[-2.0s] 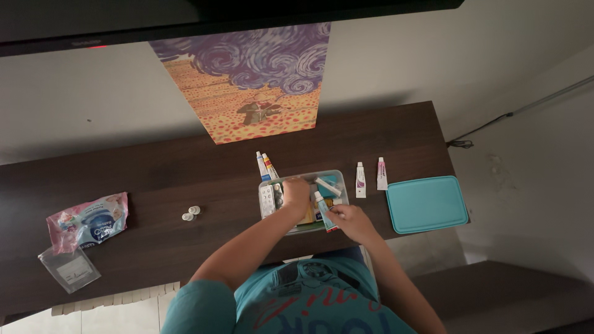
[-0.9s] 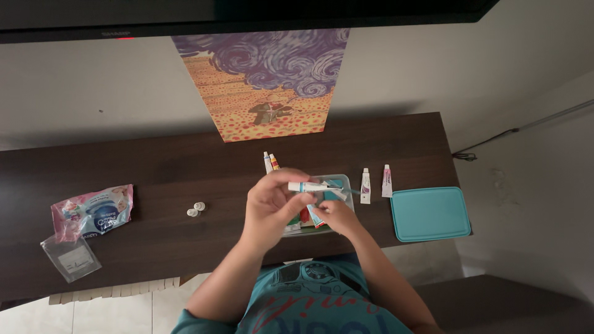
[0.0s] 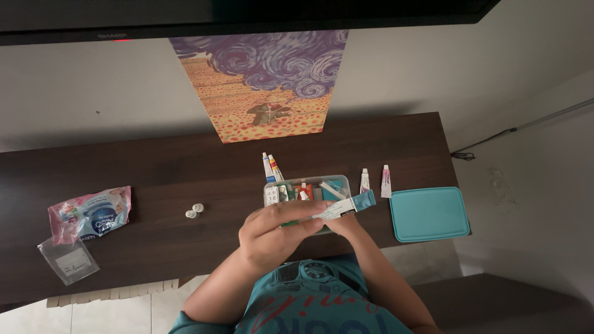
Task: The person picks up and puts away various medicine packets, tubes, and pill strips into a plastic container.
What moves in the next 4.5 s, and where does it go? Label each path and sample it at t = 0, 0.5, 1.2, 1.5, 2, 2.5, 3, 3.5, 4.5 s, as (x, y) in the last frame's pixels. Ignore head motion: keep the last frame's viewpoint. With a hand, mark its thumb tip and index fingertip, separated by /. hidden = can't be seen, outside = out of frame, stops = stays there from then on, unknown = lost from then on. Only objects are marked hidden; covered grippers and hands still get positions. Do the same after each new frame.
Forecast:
white tube with teal end: (345, 206) (343, 204) (345, 205) (345, 206) (340, 215) (330, 195) (329, 192) (336, 174) hidden
teal and red tube with white cap: (318, 221) (317, 221) (318, 220) (319, 222) (318, 223) (317, 216) (316, 215) (320, 216) (308, 200)
left hand: (320, 224)/(317, 217) (317, 206)/(314, 206) (319, 204)/(318, 204) (317, 206)/(316, 208) (312, 224)/(309, 220) (307, 200)/(297, 200) (304, 199)/(295, 199) (311, 203)/(310, 197) (301, 182)/(299, 179)
right hand: (309, 206)/(307, 199) (312, 209)/(316, 197) (314, 210)/(315, 204) (314, 210)/(316, 201) (317, 213)/(317, 212) (315, 212)/(319, 216) (314, 212)/(319, 216) (318, 212)/(322, 216) (308, 205)/(314, 209)

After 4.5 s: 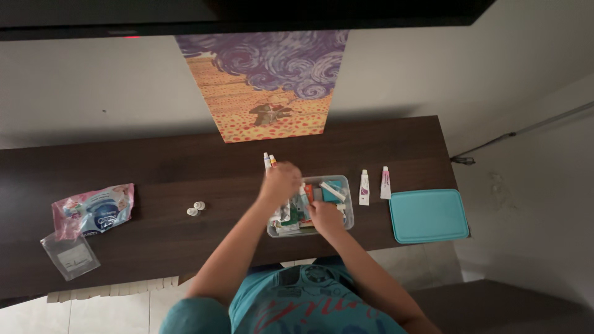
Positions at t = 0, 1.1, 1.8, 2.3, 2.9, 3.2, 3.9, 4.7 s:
white Bactoderm tube with blue end: (267, 161) (254, 164) (281, 179) (302, 192) (322, 200) (335, 202) (315, 208) (323, 196)
crumpled white wipe: hidden hidden (343, 218) (356, 220) (363, 227) (370, 208) (365, 197) (359, 188)
left hand: (300, 184)/(297, 181) (261, 158)/(254, 159) (281, 164)/(300, 166) (295, 186)/(302, 173) (299, 199)/(296, 184) (320, 219)/(301, 203) (333, 234)/(305, 222) (316, 213)/(328, 218)
right hand: (306, 206)/(313, 211) (308, 202)/(314, 202) (326, 222)/(326, 209) (342, 208)/(336, 204) (372, 203)/(354, 204) (359, 194)/(356, 182) (345, 191)/(347, 192) (336, 183)/(338, 184)

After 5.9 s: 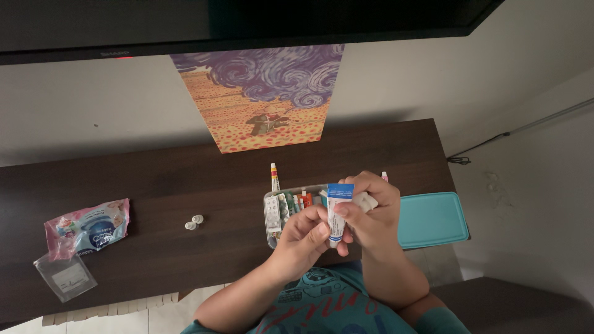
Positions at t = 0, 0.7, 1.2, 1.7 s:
white Bactoderm tube with blue end: (338, 213) (334, 211) (300, 188) (156, 229)
crumpled white wipe: (365, 202) (362, 200) (343, 181) (387, 210)
left hand: (322, 225)/(333, 225) (318, 224)/(334, 227) (296, 207)/(299, 198) (161, 237)/(153, 237)
right hand: (337, 205)/(345, 200) (335, 200)/(345, 200) (327, 178)/(321, 171) (387, 188)/(383, 189)

